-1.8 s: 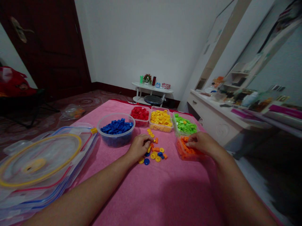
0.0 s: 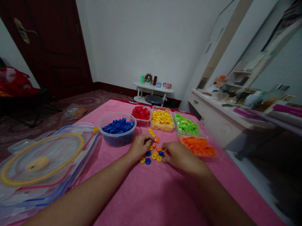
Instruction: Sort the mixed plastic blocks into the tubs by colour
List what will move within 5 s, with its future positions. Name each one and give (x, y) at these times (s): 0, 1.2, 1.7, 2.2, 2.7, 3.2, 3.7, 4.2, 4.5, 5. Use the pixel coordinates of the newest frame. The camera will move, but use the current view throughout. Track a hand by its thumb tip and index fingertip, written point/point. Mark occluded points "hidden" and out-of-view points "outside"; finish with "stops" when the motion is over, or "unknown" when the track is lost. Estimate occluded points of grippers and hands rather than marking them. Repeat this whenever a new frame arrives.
orange plastic block: (158, 140) (158, 140) (158, 140) (158, 140) (157, 140) (157, 140) (159, 140) (161, 140) (162, 140) (186, 137)
right hand: (165, 157)/(163, 152) (162, 147)/(161, 145) (188, 141)/(189, 142) (179, 136)/(181, 140) (159, 149)/(156, 146) (159, 147)/(156, 134) (159, 147)/(157, 144) (159, 148)/(155, 146) (163, 141)/(159, 140) (187, 137)/(184, 136)

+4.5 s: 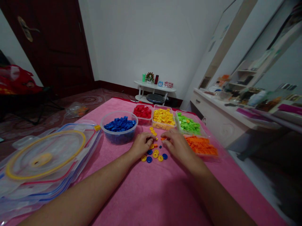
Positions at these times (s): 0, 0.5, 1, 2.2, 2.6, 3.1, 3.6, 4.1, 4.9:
orange plastic block: (163, 139) (188, 136) hidden hidden hidden hidden hidden hidden hidden
orange plastic block: (155, 146) (155, 146) (155, 146) (155, 146) (155, 146) (155, 145) hidden hidden (166, 137)
left hand: (151, 140)/(157, 141) (151, 140)/(158, 140) (151, 140)/(157, 141) (151, 140)/(157, 140) (151, 141)/(157, 140) (151, 134)/(154, 133) (149, 130)/(153, 131) (148, 128)/(153, 131) (147, 127)/(153, 132)
right hand: (164, 140)/(160, 138) (189, 136)/(186, 135) (191, 143)/(186, 142) (185, 130)/(182, 130) (161, 144)/(157, 144) (156, 148)/(152, 143) (148, 148)/(144, 145) (149, 147)/(147, 147) (158, 136)/(157, 138)

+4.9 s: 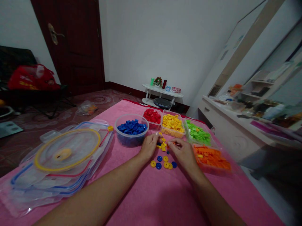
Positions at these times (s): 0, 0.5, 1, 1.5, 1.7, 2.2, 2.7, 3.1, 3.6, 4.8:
orange plastic block: (178, 144) hidden hidden hidden hidden hidden hidden hidden hidden (218, 154)
left hand: (158, 132)/(163, 138) (160, 137)/(163, 140) (160, 137)/(165, 139) (160, 138)/(164, 140) (161, 138)/(164, 140) (161, 138)/(165, 140) (161, 138)/(165, 140) (162, 138)/(165, 142) stops
right hand: (169, 142)/(168, 144) (160, 118)/(163, 121) (160, 111)/(160, 113) (162, 119)/(160, 116) (158, 120)/(157, 117) (164, 112)/(163, 112) (159, 117)/(159, 114) (159, 114)/(158, 115) (159, 115)/(158, 116) (213, 153)/(210, 149)

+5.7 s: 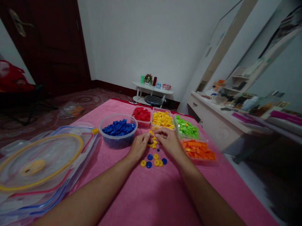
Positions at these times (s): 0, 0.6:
right hand: (156, 135)/(154, 134) (160, 146)/(155, 142)

